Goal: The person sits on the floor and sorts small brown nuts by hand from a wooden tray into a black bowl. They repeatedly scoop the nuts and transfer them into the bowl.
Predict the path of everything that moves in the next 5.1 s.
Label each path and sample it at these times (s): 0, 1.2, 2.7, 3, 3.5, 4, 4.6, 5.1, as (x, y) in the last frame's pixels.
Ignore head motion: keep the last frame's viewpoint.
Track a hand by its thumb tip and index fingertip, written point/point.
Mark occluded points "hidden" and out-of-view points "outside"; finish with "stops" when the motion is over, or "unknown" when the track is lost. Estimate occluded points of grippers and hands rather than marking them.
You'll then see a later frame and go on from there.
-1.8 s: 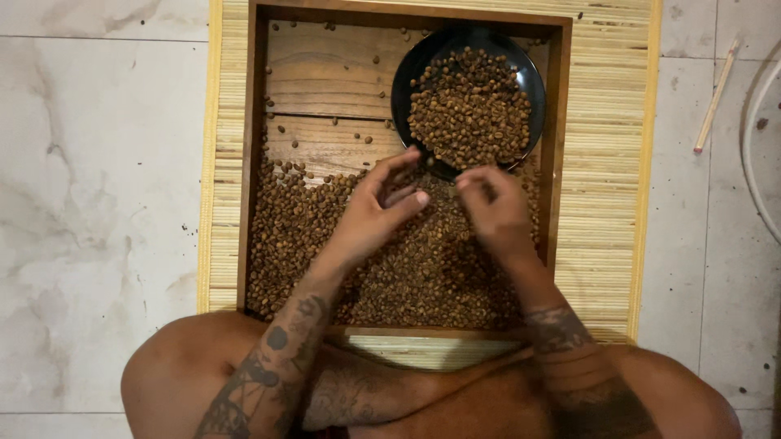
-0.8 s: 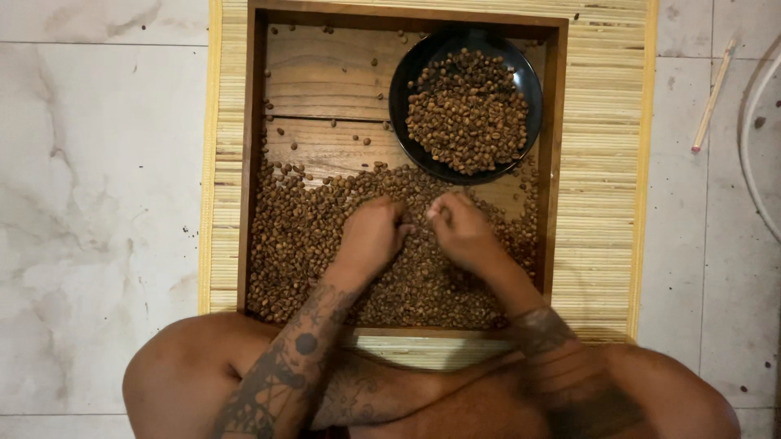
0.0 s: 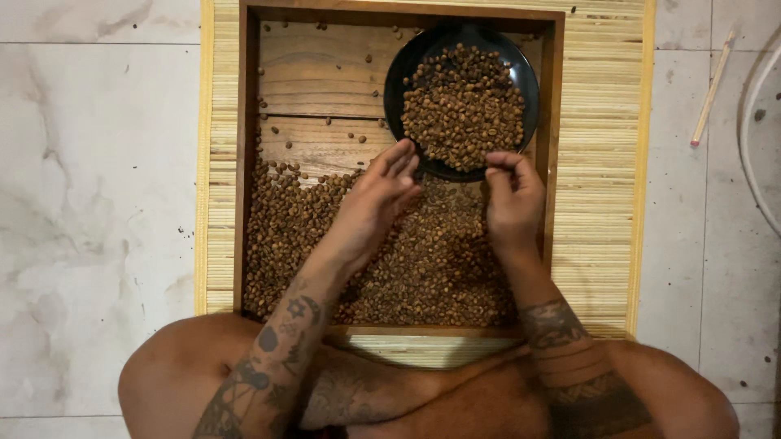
left hand: (415, 178)/(408, 145) (403, 208)/(399, 203) (413, 229)/(409, 208) (406, 218)/(403, 220) (409, 222)/(402, 210) (396, 225)/(388, 221) (413, 161)/(420, 165) (390, 228)/(384, 215)
right hand: (492, 171)/(488, 155) (447, 207)/(437, 202) (442, 206)/(436, 196) (427, 207)/(430, 201) (424, 223)/(428, 222) (492, 166)/(498, 136) (422, 226)/(429, 217) (424, 213)/(426, 206)

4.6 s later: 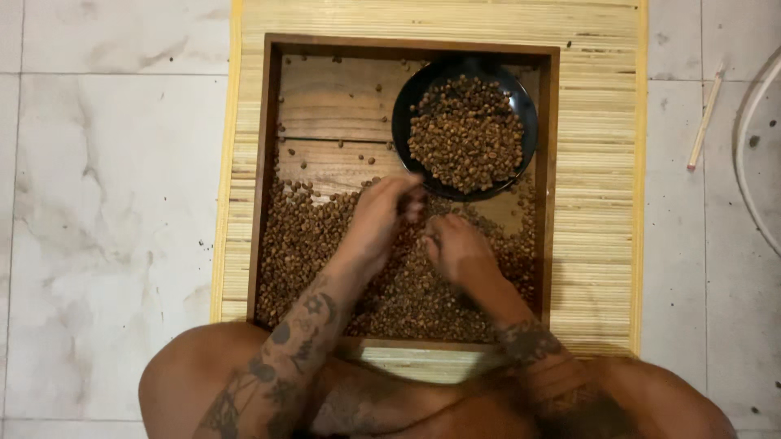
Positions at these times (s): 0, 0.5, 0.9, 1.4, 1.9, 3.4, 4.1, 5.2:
left hand: (417, 180)/(424, 183) (395, 241)/(390, 229) (404, 230)/(412, 217) (403, 209)/(409, 205) (403, 232)/(395, 215) (404, 235)/(407, 221) (409, 233)/(411, 228) (402, 215)/(409, 219)
right hand: (427, 241)/(434, 233) (428, 229)/(431, 222) (503, 185)/(485, 165) (425, 237)/(427, 214) (442, 219)/(434, 218) (429, 241)/(431, 228) (423, 242)/(423, 233) (439, 227)/(427, 223)

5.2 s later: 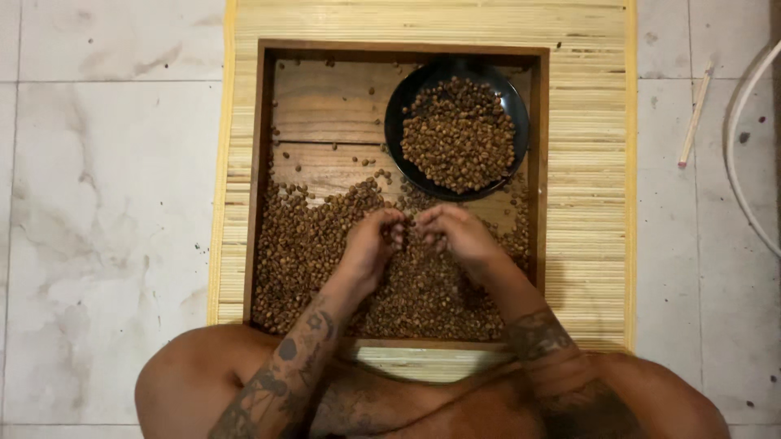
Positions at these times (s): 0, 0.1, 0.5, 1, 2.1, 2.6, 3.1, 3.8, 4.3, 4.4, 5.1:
pile of small brown nuts: (400, 271) (401, 273) (408, 283) (388, 281) (389, 288) (391, 289) (403, 283) (408, 280) (393, 283) (396, 283) (402, 283)
left hand: (395, 215)/(402, 219) (403, 211)/(407, 219) (431, 230)/(425, 207) (389, 265)/(386, 265) (383, 287)/(379, 281) (391, 272)/(386, 261) (392, 251)/(400, 256) (406, 276)/(396, 249) (378, 259)/(384, 243) (388, 269)/(385, 239) (396, 267)/(393, 263)
right hand: (432, 226)/(420, 223) (444, 208)/(435, 198) (457, 211)/(449, 203) (429, 234)/(428, 230) (427, 289)/(439, 279) (448, 259)/(441, 251) (463, 231)/(456, 230) (428, 260)/(433, 251) (415, 267)/(417, 252) (421, 255)/(422, 251) (454, 235)/(446, 223)

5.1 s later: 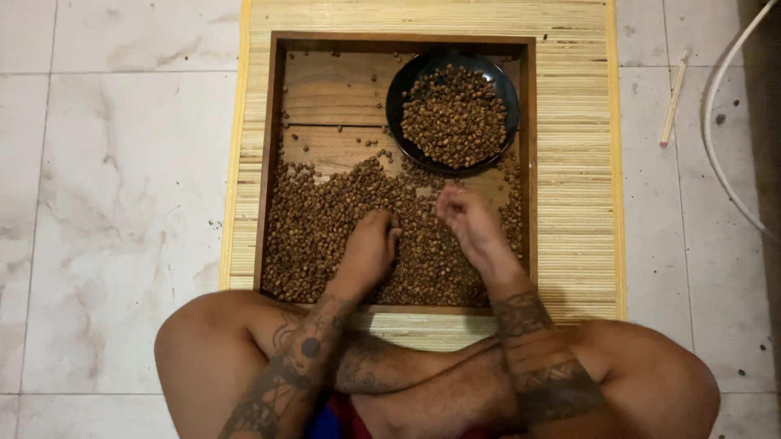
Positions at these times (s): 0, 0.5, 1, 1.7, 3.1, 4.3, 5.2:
left hand: (397, 230)/(395, 228) (423, 182)/(426, 155) (394, 222)/(396, 218) (394, 218)/(389, 216) (384, 210)/(391, 205) (391, 211)/(392, 219) (426, 144)/(422, 134)
right hand: (451, 196)/(443, 188) (448, 193)/(446, 183) (439, 202)/(431, 204) (458, 199)/(455, 198) (416, 222)/(419, 217) (435, 201)/(427, 200) (428, 206)/(427, 203)

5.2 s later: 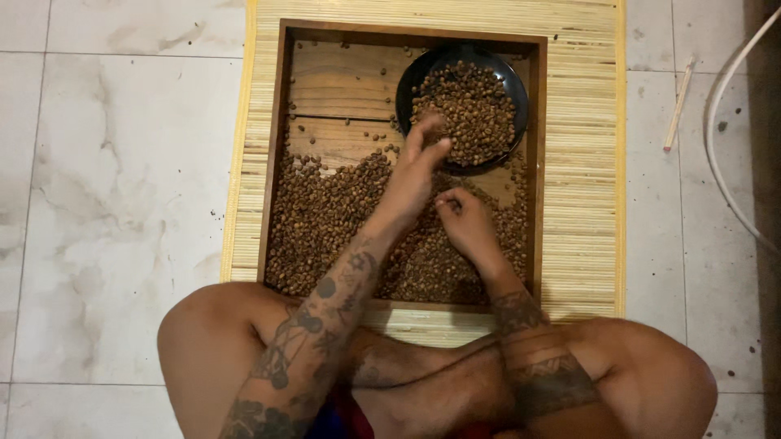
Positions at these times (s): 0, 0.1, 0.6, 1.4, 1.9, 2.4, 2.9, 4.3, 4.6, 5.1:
pile of small brown nuts: (412, 244) (406, 248) (392, 239) (404, 237) (393, 247) (397, 238) (409, 237) stops
left hand: (444, 142)/(439, 131) (455, 154)/(432, 132) (403, 218)/(398, 223) (404, 211)/(411, 211) (449, 173)/(433, 136) (397, 233)/(400, 212) (412, 211)/(416, 210) (398, 205)/(409, 207) (392, 198)/(398, 207) (406, 226)/(401, 226)
right hand: (437, 204)/(436, 201) (423, 213)/(431, 206) (447, 209)/(434, 198) (494, 162)/(480, 147) (411, 217)/(422, 198) (447, 199)/(438, 198) (448, 196)/(441, 197) (430, 221)/(429, 214) (439, 204)/(435, 209) (432, 203)/(431, 206)

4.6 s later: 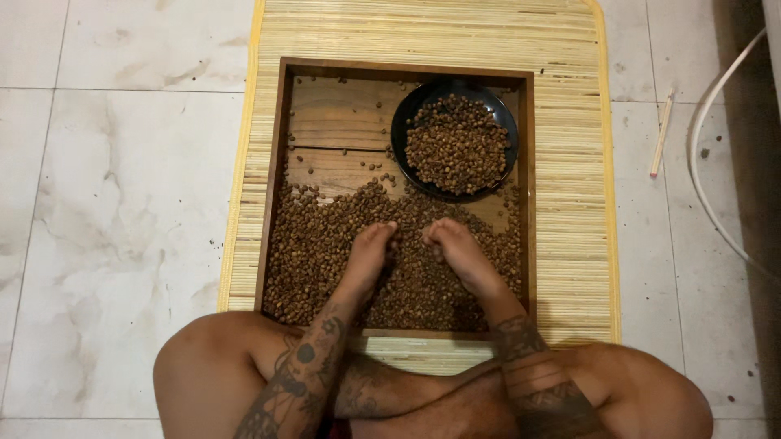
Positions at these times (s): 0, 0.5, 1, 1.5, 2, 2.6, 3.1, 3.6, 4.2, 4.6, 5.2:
pile of small brown nuts: (403, 263) (406, 263) (409, 265) (411, 277) (399, 317) (373, 389) (373, 389) (431, 310) (412, 332) (395, 333) (392, 337)
left hand: (387, 226)/(394, 235) (401, 254)/(396, 254) (400, 239)/(408, 239) (432, 240)/(426, 215) (396, 295)/(408, 272) (413, 360)/(402, 350) (398, 371)/(388, 375) (413, 304)/(406, 293) (405, 313)/(403, 296) (402, 305)/(397, 304) (404, 313)/(399, 304)
right hand: (433, 232)/(430, 237) (426, 231)/(425, 234) (483, 209)/(478, 211) (436, 226)/(434, 217) (427, 263)/(430, 250) (417, 352)/(437, 367) (418, 384)/(429, 387) (448, 291)/(451, 281) (422, 313)/(435, 292) (454, 281)/(442, 277) (448, 259)/(441, 260)

